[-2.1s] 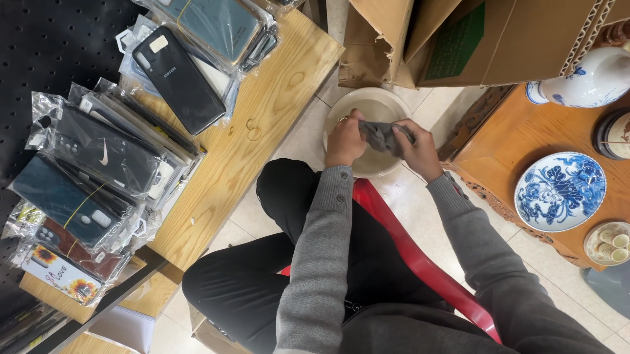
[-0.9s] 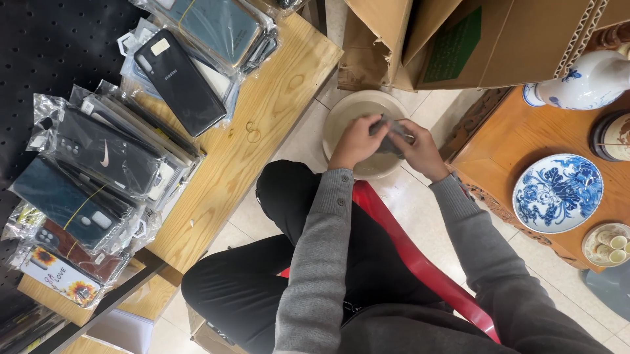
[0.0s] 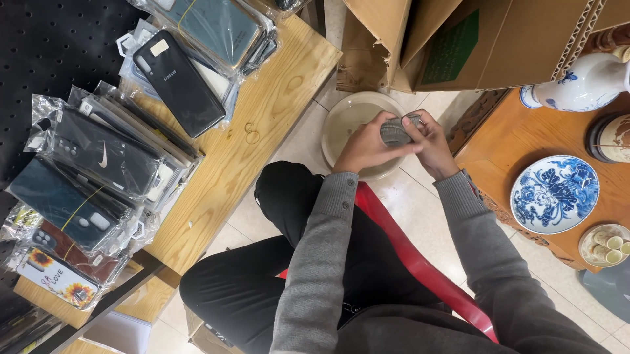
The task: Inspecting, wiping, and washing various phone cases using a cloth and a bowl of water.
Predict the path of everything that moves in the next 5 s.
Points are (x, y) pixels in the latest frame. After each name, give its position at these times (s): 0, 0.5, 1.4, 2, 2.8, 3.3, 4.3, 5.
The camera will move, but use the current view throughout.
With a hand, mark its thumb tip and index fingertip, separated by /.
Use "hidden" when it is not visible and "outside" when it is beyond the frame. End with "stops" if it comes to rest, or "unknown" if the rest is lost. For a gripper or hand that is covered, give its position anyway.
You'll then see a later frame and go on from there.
gray cloth: (397, 132) (398, 141) (395, 148) (410, 145) hidden hidden (407, 145) hidden
left hand: (420, 151)/(399, 123) (391, 120)/(384, 150) (380, 130)/(379, 148) (404, 135)/(391, 141) (396, 134)/(382, 149) (381, 130)/(376, 148) (400, 137)/(387, 146) (400, 137)/(389, 144)
right hand: (402, 117)/(400, 120) (415, 112)/(402, 134) (386, 160)/(393, 147) (421, 157)/(391, 129) (377, 152)/(378, 130) (382, 141)/(386, 126) (401, 164)/(382, 122) (383, 151)/(378, 142)

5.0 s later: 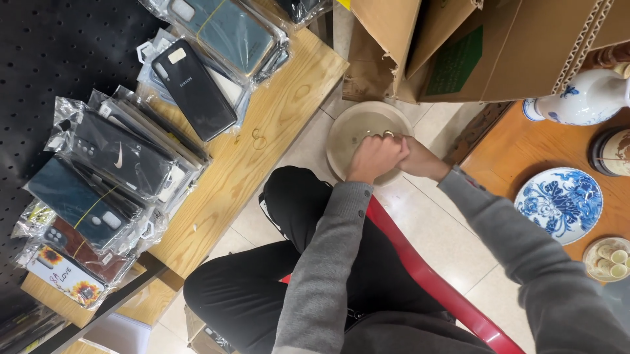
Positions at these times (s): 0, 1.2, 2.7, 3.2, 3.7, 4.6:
left hand: (402, 145)/(392, 152) (379, 140)/(376, 153) (390, 140)/(384, 154) (372, 141)/(373, 154) (371, 141)/(374, 156) (378, 149)/(375, 160)
right hand: (386, 159)/(381, 149) (378, 152)/(380, 132) (380, 152)/(389, 140) (377, 144)/(379, 138) (376, 140)/(379, 138) (381, 160)/(375, 141)

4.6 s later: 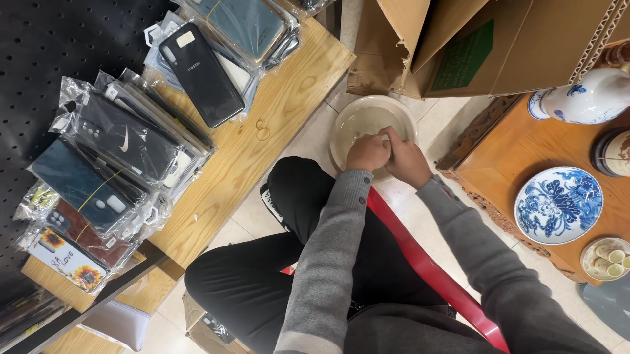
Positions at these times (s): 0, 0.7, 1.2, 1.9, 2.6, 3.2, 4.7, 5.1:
gray cloth: hidden (411, 180) hidden hidden hidden hidden (408, 164) hidden
left hand: (384, 144)/(381, 156) (425, 161)/(413, 163) (403, 145)/(398, 150) (385, 139)/(384, 147) (387, 136)/(383, 149) (384, 135)/(381, 149) (415, 142)/(406, 145) (398, 140)/(393, 151)
right hand: (386, 156)/(382, 137) (413, 182)/(422, 179) (392, 161)/(392, 151) (385, 149)/(393, 134) (385, 147)/(393, 135) (387, 144)/(392, 133) (407, 171)/(396, 164) (391, 154)/(391, 140)

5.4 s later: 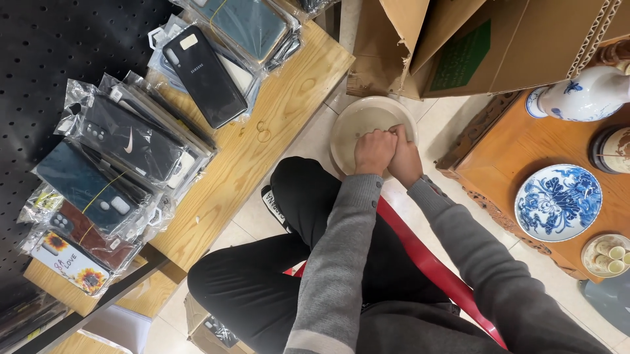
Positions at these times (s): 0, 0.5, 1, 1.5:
left hand: (388, 136)/(386, 148) (385, 138)/(383, 149) (381, 143)/(377, 156) (380, 141)/(377, 157)

